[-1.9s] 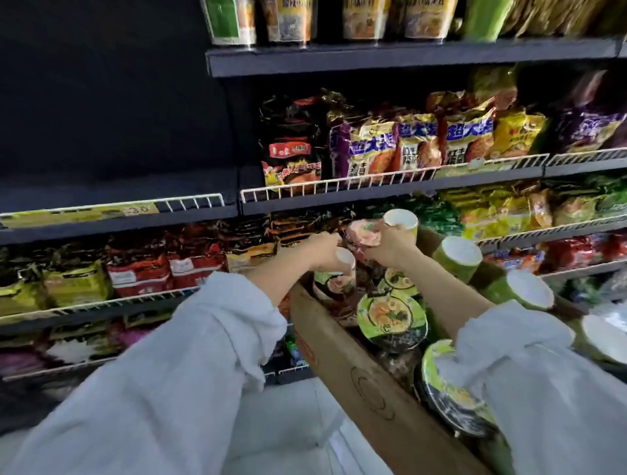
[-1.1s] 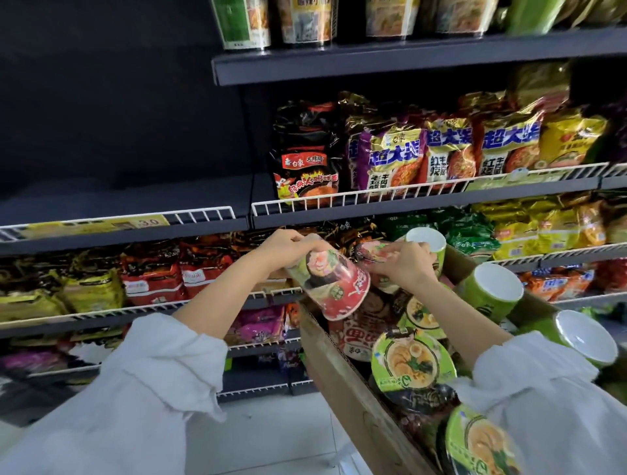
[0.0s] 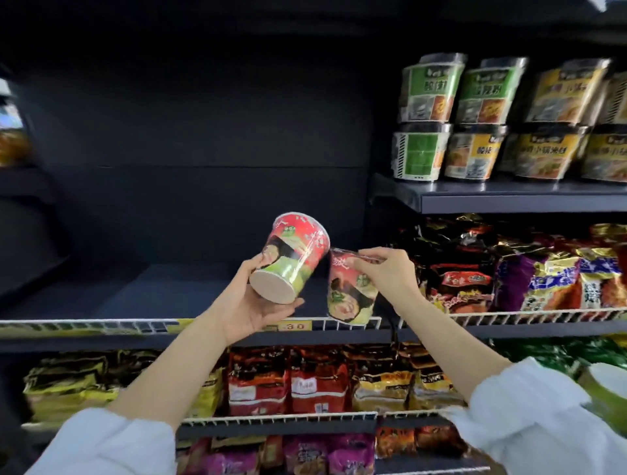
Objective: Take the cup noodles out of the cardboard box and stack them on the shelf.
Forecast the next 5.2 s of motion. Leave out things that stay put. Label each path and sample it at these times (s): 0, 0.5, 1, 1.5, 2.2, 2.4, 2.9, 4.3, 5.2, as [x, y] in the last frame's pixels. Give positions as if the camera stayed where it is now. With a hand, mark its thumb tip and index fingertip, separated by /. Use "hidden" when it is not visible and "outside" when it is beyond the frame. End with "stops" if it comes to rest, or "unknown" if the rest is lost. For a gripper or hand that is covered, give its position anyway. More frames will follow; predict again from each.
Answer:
red and green noodle cup: [290, 257] [279, 225] [310, 213] [351, 212] stops
red and green noodle cup: [352, 287] [350, 244] [352, 254] [353, 259] [352, 261] [352, 257] stops
green noodle cup with black rim: hidden hidden hidden hidden hidden hidden hidden outside [338, 278]
green noodle cup with black rim: hidden hidden hidden hidden hidden hidden hidden outside [412, 297]
left hand: [272, 258]/[287, 272] [273, 225]/[277, 233] [314, 222]/[306, 219] [354, 227]/[344, 209] [347, 232]/[337, 218] [340, 227]/[340, 221] [407, 281]/[409, 280] outside [318, 255]/[305, 283]
right hand: [348, 259]/[358, 251] [340, 224]/[353, 226] [341, 245]/[362, 237] [351, 249]/[359, 240] [351, 248]/[366, 232] [359, 241]/[369, 230] [438, 284]/[431, 282] outside [427, 282]/[400, 301]

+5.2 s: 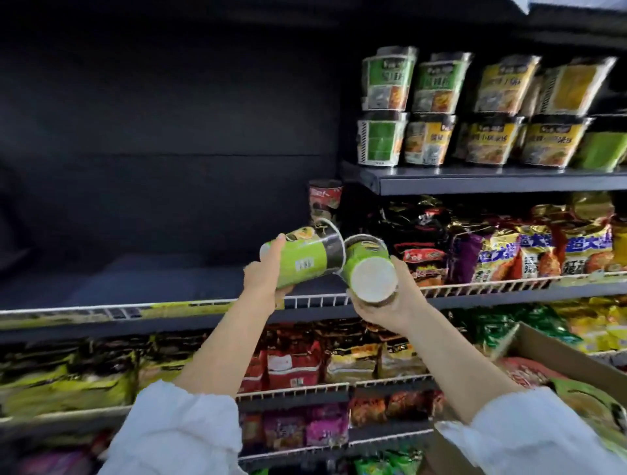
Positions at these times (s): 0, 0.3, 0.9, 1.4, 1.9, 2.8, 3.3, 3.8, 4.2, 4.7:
green noodle cup with black rim: [304, 255] [285, 248] [294, 219] [341, 213] stops
green noodle cup with black rim: [369, 268] [336, 253] [343, 252] stops
green noodle cup with black rim: hidden hidden hidden hidden hidden hidden [596, 407] [583, 365] [479, 270] [271, 251]
green noodle cup with black rim: outside outside outside outside outside outside outside outside [553, 329] [330, 254]
left hand: [284, 233]/[274, 262] [276, 240]/[281, 262] [309, 231]/[308, 231] [348, 233]/[330, 216] [345, 240]/[330, 224] [496, 352]/[498, 354] outside/[583, 377] outside/[580, 331] [523, 289]/[491, 251] [295, 246]/[271, 230]
right hand: [383, 255]/[361, 274] [326, 259]/[328, 265] [332, 267]/[355, 248] [335, 274]/[355, 251] [339, 275]/[358, 255] [529, 364]/[516, 355] outside outside [562, 307]/[580, 304] [357, 247]/[335, 262]

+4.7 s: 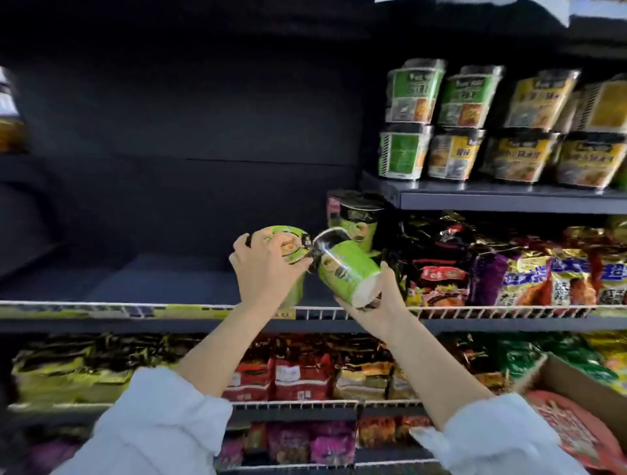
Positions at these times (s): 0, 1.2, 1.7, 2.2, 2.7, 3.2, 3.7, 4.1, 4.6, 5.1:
green noodle cup with black rim: [286, 261] [270, 241] [307, 216] [309, 219] [310, 216] [304, 212] stops
green noodle cup with black rim: [346, 267] [311, 251] [309, 260] [308, 262] [306, 259] [299, 247] stops
left hand: [310, 257]/[287, 239] [278, 218]/[268, 204] [312, 195]/[303, 185] [314, 205]/[311, 185] [308, 207]/[308, 189] [330, 271]/[332, 271] [602, 418]/[591, 413] outside outside/[610, 442] outside/[605, 421]
right hand: [374, 262]/[351, 275] [297, 267]/[316, 256] [298, 269]/[316, 255] [300, 268]/[314, 256] [298, 258]/[315, 247] [352, 281]/[348, 274] outside outside outside outside

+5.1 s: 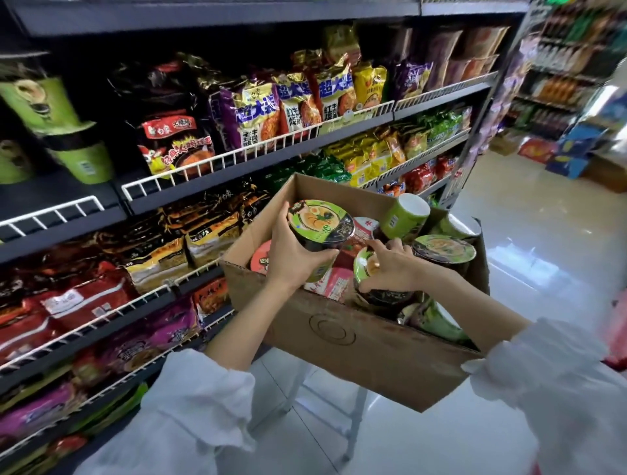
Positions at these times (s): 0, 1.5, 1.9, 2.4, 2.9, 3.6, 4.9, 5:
green noodle cup with black rim: [319, 235] outside [10, 171] stops
green noodle cup with black rim: [384, 276] outside outside outside stops
left hand: [339, 248]/[287, 202] [1, 165]/outside outside outside outside [336, 189]/[340, 186] [409, 202]/[410, 226] [406, 199]/[407, 225]
right hand: [355, 286]/[366, 239] outside outside outside outside [353, 195]/[355, 189] [442, 230]/[455, 211] [440, 228]/[453, 209]

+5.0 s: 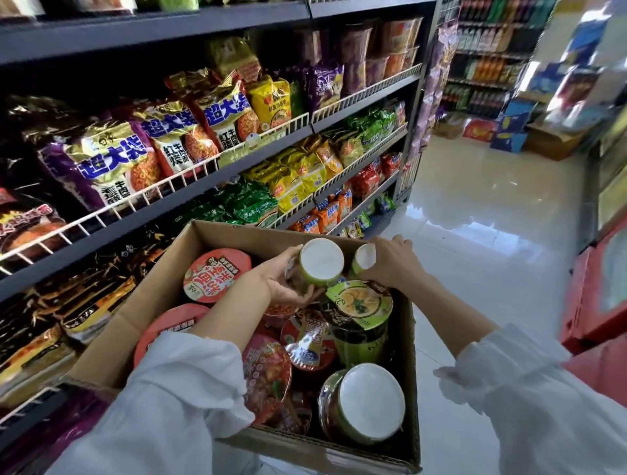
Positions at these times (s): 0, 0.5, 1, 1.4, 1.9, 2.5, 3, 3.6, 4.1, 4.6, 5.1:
green noodle cup with black rim: [315, 266] [213, 243] outside hidden hidden outside outside outside outside stops
red and green noodle cup: [365, 261] [272, 246] outside outside outside outside outside outside stops
left hand: [310, 244]/[317, 273] [209, 226]/[223, 246] outside unknown
right hand: [356, 272]/[370, 243] [258, 243]/[288, 200] outside/[33, 231] outside outside outside outside outside outside outside [260, 348]/[267, 314]

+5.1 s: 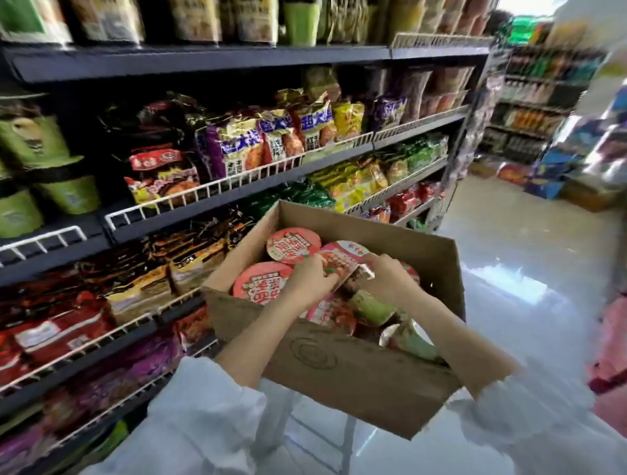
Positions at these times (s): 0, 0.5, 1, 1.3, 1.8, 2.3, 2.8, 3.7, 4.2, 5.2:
green noodle cup with black rim: [370, 302] [371, 291] [421, 255] [442, 263] [427, 260] [194, 243] outside outside outside outside
pink and green noodle cup: [413, 341] [413, 341] [413, 341] [415, 332] [349, 279] [99, 266] outside outside outside outside
left hand: [336, 273]/[324, 268] [358, 281]/[351, 266] [440, 288]/[404, 262] [460, 353]/[432, 299] [355, 253]/[335, 269] [15, 300]/[93, 299] outside outside outside outside
right hand: [355, 277]/[357, 259] [370, 301]/[371, 265] [414, 263]/[434, 232] [435, 273]/[452, 233] [416, 263]/[438, 232] [184, 237]/[224, 235] outside outside outside outside

